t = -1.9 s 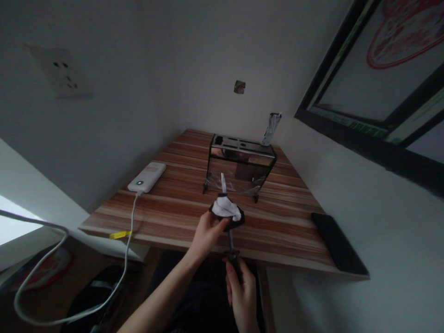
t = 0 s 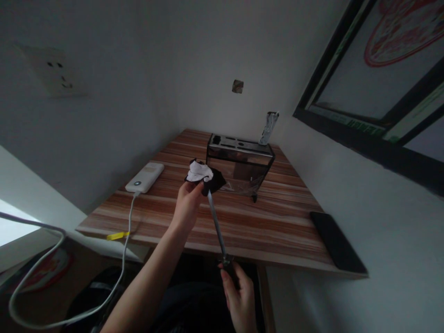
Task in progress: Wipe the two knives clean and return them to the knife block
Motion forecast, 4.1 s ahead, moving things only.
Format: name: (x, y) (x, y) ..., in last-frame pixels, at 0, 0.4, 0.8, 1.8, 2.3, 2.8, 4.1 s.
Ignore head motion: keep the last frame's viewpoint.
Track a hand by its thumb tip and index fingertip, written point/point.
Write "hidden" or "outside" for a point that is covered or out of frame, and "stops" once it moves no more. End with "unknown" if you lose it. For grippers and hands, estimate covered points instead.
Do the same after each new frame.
honing steel with black handle: (217, 227) (230, 231) (233, 212) (227, 232) (212, 225) (227, 232) hidden
black and white cloth: (203, 176) (227, 203) (238, 236) (222, 208) (196, 177) (224, 206) (209, 198)
left hand: (205, 180)/(204, 177) (228, 210)/(228, 205) (241, 249)/(242, 233) (226, 216)/(225, 207) (201, 182)/(200, 179) (227, 213)/(226, 208) (212, 206)/(211, 199)
right hand: (223, 274)/(222, 264) (228, 268)/(224, 262) (235, 264)/(231, 265) (227, 265)/(225, 258) (220, 275)/(219, 266) (226, 272)/(222, 264) unknown

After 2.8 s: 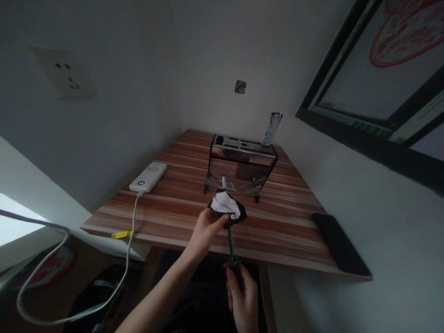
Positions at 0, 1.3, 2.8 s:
honing steel with black handle: (230, 232) hidden (231, 223)
black and white cloth: (227, 206) (212, 198) (215, 214)
left hand: (230, 214)/(229, 208) (215, 205)/(214, 199) (215, 222)/(216, 215)

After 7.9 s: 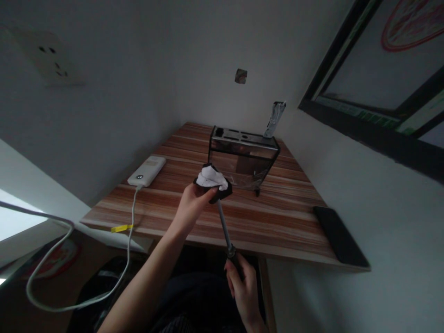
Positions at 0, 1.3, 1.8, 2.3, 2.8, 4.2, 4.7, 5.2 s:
honing steel with black handle: (223, 220) (224, 202) (218, 224) hidden hidden (228, 233) (215, 221) (217, 221)
black and white cloth: (213, 181) (229, 225) (208, 194) (195, 173) (214, 195) (222, 212) (197, 177) (205, 179)
left hand: (219, 188)/(218, 182) (234, 233)/(234, 221) (213, 200)/(212, 192) (197, 175)/(197, 171) (218, 199)/(218, 193) (227, 217)/(225, 209) (201, 180)/(200, 175) (207, 184)/(206, 182)
right hand: (227, 264)/(224, 267) (229, 255)/(227, 260) (224, 263)/(222, 264) unknown

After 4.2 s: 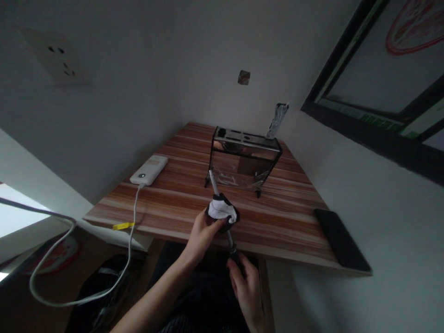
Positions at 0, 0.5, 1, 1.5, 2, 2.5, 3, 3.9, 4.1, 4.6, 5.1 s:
honing steel with black handle: (228, 233) (215, 221) (218, 221) (233, 234) (231, 205) (231, 236) (221, 224) (233, 231) (236, 233) (232, 203) (230, 200)
black and white cloth: (223, 212) (199, 177) (206, 179) (229, 212) (236, 225) (227, 215) (207, 186) (221, 194) (232, 210) (236, 224) (234, 222)
left hand: (227, 217)/(225, 209) (202, 180)/(201, 175) (208, 184)/(208, 182) (235, 221)/(235, 213) (240, 237)/(241, 225) (232, 223)/(231, 214) (211, 191)/(210, 183) (227, 200)/(227, 193) (238, 219)/(238, 209) (241, 235)/(241, 225) (239, 229)/(238, 217)
right hand: (229, 261)/(228, 261) (225, 268)/(224, 264) (223, 267)/(221, 270) (230, 253)/(226, 259) (233, 251)/(231, 261) (229, 253)/(226, 258) (228, 263)/(225, 262) unknown

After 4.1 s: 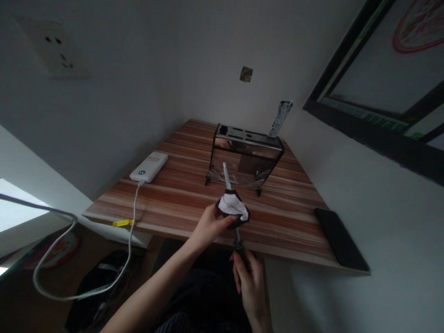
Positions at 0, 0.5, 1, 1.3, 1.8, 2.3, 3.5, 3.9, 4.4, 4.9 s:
honing steel with black handle: (237, 231) (233, 201) (231, 199) (233, 230) (225, 220) (226, 219) (227, 195) (227, 222) (225, 220) (230, 210)
black and white cloth: (233, 208) (237, 223) (235, 220) (228, 207) (213, 173) (219, 184) (232, 216) (220, 194) (212, 171) (216, 180)
left hand: (240, 217)/(239, 207) (242, 234)/(242, 224) (241, 228)/(240, 216) (233, 214)/(232, 206) (217, 179)/(216, 176) (223, 191)/(222, 188) (238, 226)/(234, 214) (226, 200)/(223, 193) (216, 176)/(213, 171) (221, 186)/(219, 183)
right hand: (235, 252)/(230, 259) (236, 249)/(233, 261) (235, 251)/(231, 258) (232, 259)/(228, 258) (230, 267)/(226, 272) (229, 267)/(226, 269) (231, 252)/(227, 256) (230, 262)/(225, 268) (231, 270)/(227, 270) unknown

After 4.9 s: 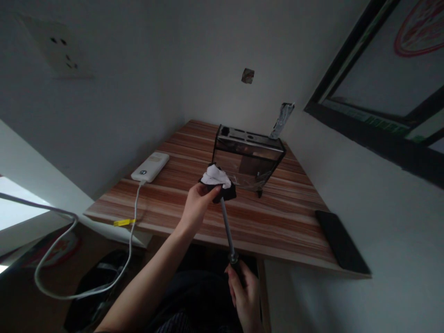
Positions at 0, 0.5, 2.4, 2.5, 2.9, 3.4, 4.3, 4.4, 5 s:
honing steel with black handle: (231, 211) (237, 201) hidden hidden (235, 230) (236, 200) (227, 225) (226, 224) (222, 221)
black and white cloth: (218, 180) (241, 222) (207, 170) (209, 172) (231, 205) (240, 223) (221, 201) (219, 194) (210, 174)
left hand: (222, 187)/(221, 184) (244, 234)/(242, 217) (211, 175)/(210, 172) (213, 179)/(213, 176) (238, 215)/(236, 207) (244, 237)/(242, 218) (227, 208)/(223, 198) (224, 201)/(220, 191) (214, 178)/(212, 172)

